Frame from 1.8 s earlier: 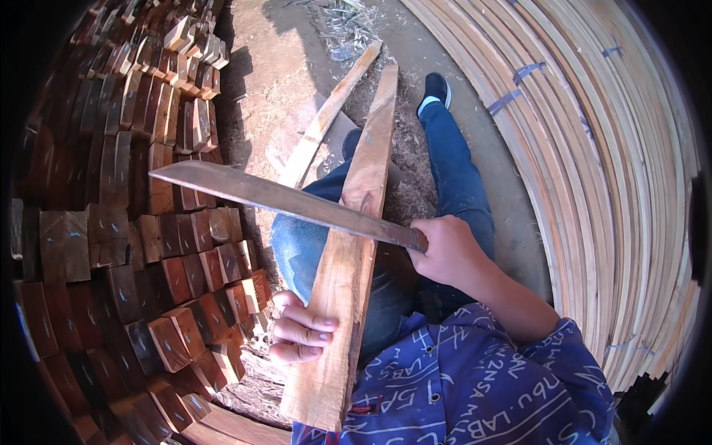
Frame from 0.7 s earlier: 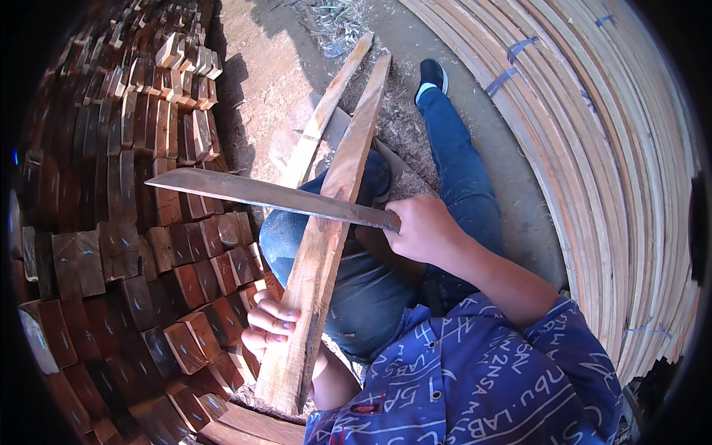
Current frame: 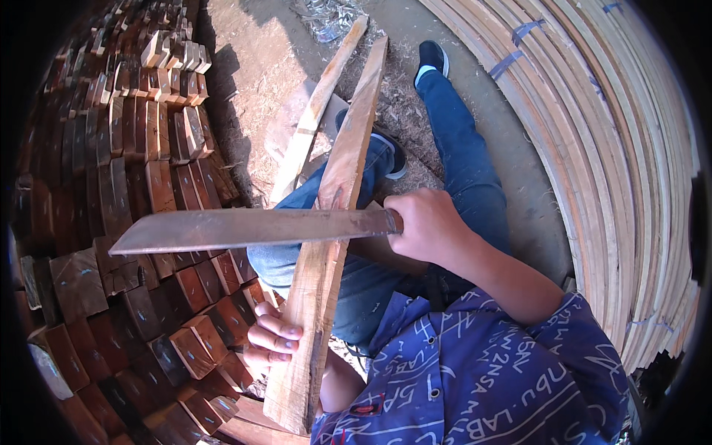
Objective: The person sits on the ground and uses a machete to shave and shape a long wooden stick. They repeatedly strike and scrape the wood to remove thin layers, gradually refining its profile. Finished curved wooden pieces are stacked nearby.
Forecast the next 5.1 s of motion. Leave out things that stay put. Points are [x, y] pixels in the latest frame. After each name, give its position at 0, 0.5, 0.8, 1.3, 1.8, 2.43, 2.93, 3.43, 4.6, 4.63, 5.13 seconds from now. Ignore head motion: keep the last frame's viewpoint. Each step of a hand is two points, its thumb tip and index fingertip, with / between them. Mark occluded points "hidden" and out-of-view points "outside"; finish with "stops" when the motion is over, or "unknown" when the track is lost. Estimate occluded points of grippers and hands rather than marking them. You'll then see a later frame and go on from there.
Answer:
machete with wooden handle: [284, 226] [296, 227] [311, 191] [311, 181] [341, 153] [349, 164] [309, 183] [341, 186] [345, 182] [344, 182] [302, 251]
long tapered wooden stick with dark knot: [332, 217] [321, 213] [317, 207] [321, 214] [332, 215] [319, 227] [324, 224] [330, 232] [320, 245] [320, 249] [332, 255]
left hand: [301, 378]/[282, 358] [284, 361]/[268, 354] [290, 374]/[265, 350] [287, 368]/[271, 356] [273, 373]/[271, 374] [278, 374]/[268, 364] [307, 402]/[266, 367] [288, 362]/[283, 356] [311, 404]/[277, 369] [304, 393]/[281, 368] [341, 401]/[303, 355]
right hand: [397, 226]/[400, 219] [404, 229]/[403, 221] [405, 225]/[403, 215] [404, 210]/[406, 206] [383, 244]/[399, 243] [438, 205]/[441, 197] [411, 232]/[421, 224] [431, 220]/[433, 213] [431, 226]/[436, 218] [430, 227]/[436, 219] [414, 275]/[421, 264]

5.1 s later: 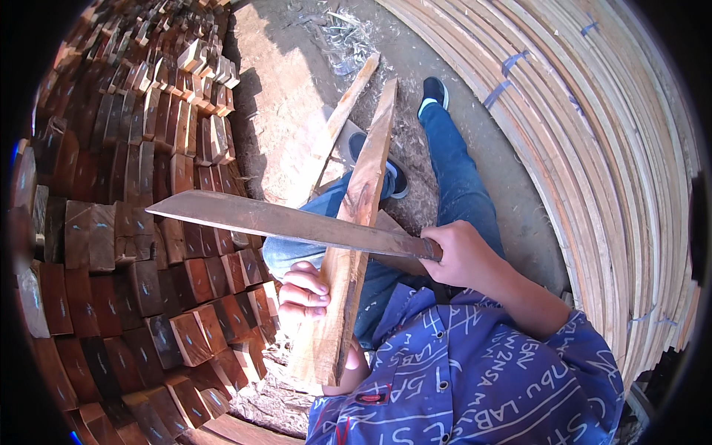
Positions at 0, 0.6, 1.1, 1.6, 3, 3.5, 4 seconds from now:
machete with wooden handle: [323, 230] [376, 179] [419, 162] [416, 171] [410, 183] [331, 192] [328, 182]
long tapered wooden stick with dark knot: [358, 214] [350, 218] [382, 222] [406, 229] [350, 217] stops
left hand: [356, 364]/[321, 313] [344, 369]/[308, 322] [402, 359]/[378, 333] [412, 401]/[437, 339] [322, 329]/[284, 298] [326, 326]/[287, 307] [331, 333]/[291, 309]
right hand: [422, 255]/[428, 246] [434, 228]/[445, 232] [439, 239]/[453, 238] [438, 242]/[447, 255] [404, 267]/[420, 270] [400, 229]/[409, 225] [405, 218]/[412, 217]

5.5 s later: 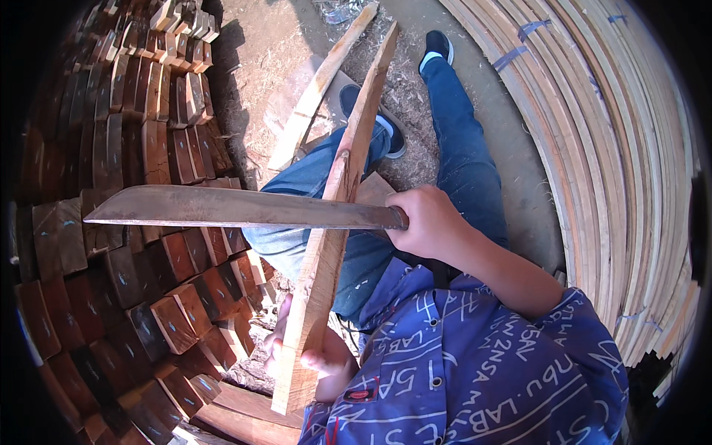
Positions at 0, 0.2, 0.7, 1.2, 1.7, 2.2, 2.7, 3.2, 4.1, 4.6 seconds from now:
machete with wooden handle: [278, 210] [277, 208] [295, 191] [326, 148] [328, 146] [274, 230] [274, 240] [330, 152] [321, 166] [327, 150]
long tapered wooden stick with dark knot: [338, 198] [331, 196] [333, 196] [339, 209] [338, 203] [336, 206] [337, 212] stops
left hand: [302, 357]/[269, 339] [297, 349]/[263, 333] [301, 339]/[270, 313] [313, 342]/[285, 326] [308, 346]/[277, 327] [305, 337]/[275, 312] [305, 328]/[277, 314] [317, 332]/[291, 319] [306, 336]/[281, 302] [308, 337]/[281, 308]
right hand: [388, 228]/[395, 225] [383, 235]/[390, 228] [386, 229]/[395, 223] [402, 200]/[410, 201] [402, 198]/[410, 198] [381, 240]/[386, 237] [381, 250]/[384, 243] [403, 212]/[411, 211] [400, 218]/[407, 218] [399, 204]/[405, 203]

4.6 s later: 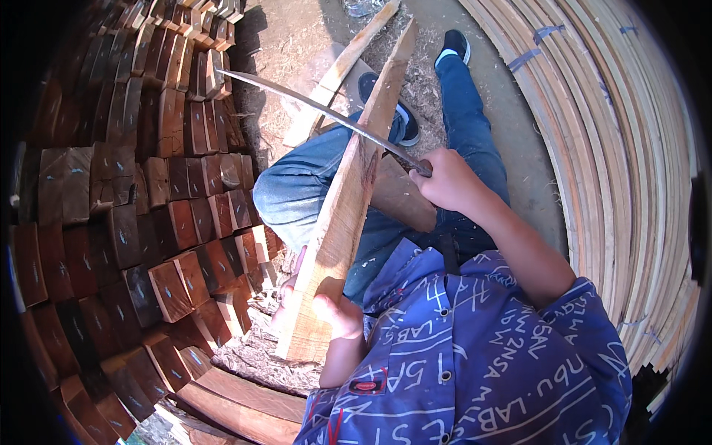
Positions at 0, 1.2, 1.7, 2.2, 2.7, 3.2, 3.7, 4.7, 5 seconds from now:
machete with wooden handle: [347, 123] [280, 202] [305, 163] [303, 225] [365, 131] [300, 211] [296, 232] [285, 204] [304, 192]
long tapered wooden stick with dark knot: [356, 176] [349, 185] [360, 185] [382, 186] [388, 186] [376, 178] [374, 190] [361, 184] [372, 187]
left hand: [314, 300]/[289, 271] [313, 287]/[281, 282] [335, 300]/[297, 271] [369, 307]/[337, 297] [380, 311]/[347, 293] [366, 308]/[329, 285] [358, 297]/[322, 277] [339, 279]/[322, 255] [354, 278]/[333, 258]
right hand: [414, 180]/[419, 181] [381, 223]/[387, 218] [399, 203]/[408, 204] [415, 239]/[422, 234] [430, 203]/[443, 204] [411, 244]/[419, 238] [408, 261]/[414, 254] [398, 219]/[404, 217] [417, 213]/[422, 208]

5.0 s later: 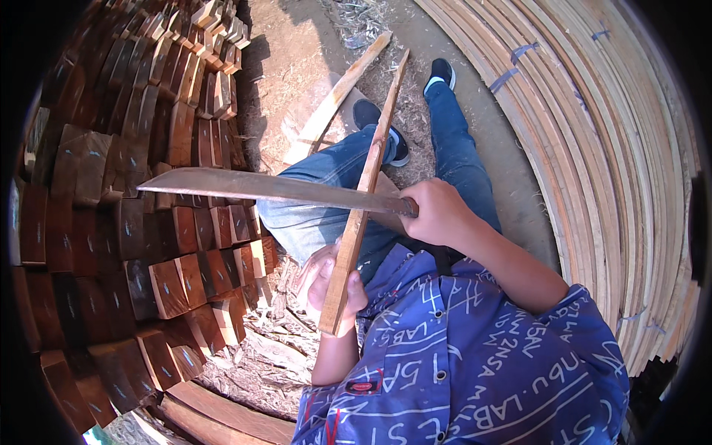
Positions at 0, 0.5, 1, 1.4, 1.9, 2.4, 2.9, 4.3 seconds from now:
machete with wooden handle: [306, 192] [361, 141] [326, 159] [269, 194] [273, 195] [273, 232] [278, 233] [321, 126]
long tapered wooden stick with dark knot: [368, 180] [357, 200] [319, 181] [334, 174] [346, 174] [341, 187] [342, 183] [332, 181]
left hand: [351, 265]/[332, 244] [354, 259]/[333, 251] [241, 300]/[221, 285] [256, 327]/[226, 306] [264, 333]/[246, 311] [271, 331]/[256, 319] [275, 335]/[268, 309] [258, 328]/[248, 303]
right hand: [409, 212]/[413, 208] [418, 204]/[428, 203] [380, 209]/[392, 208] [367, 199]/[370, 192] [373, 204]/[374, 199] [376, 214]/[378, 209] [384, 215]/[385, 208] [385, 170]/[391, 172]

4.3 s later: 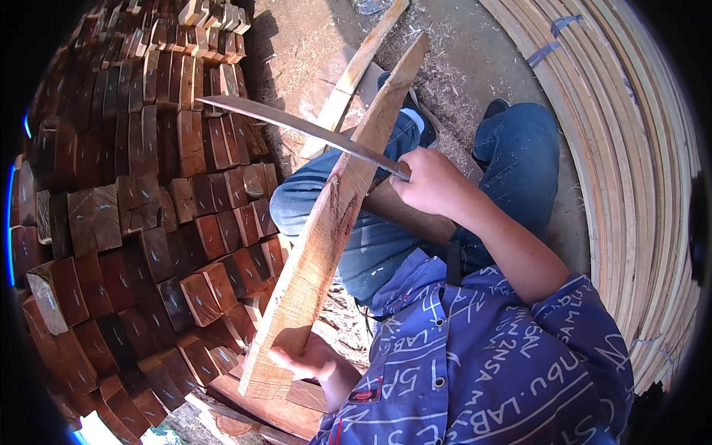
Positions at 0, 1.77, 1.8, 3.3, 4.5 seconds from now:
machete with wooden handle: [325, 136] [384, 103] [398, 98] [317, 170] [358, 116]
left hand: [274, 355]/[265, 332] [255, 351]/[258, 333] [254, 352]/[262, 334] [259, 350]/[254, 345] [258, 346]/[261, 350]
right hand: [400, 183]/[408, 181] [424, 155]/[430, 153] [431, 147]/[438, 147] [396, 186]/[400, 184] [413, 158]/[420, 157]

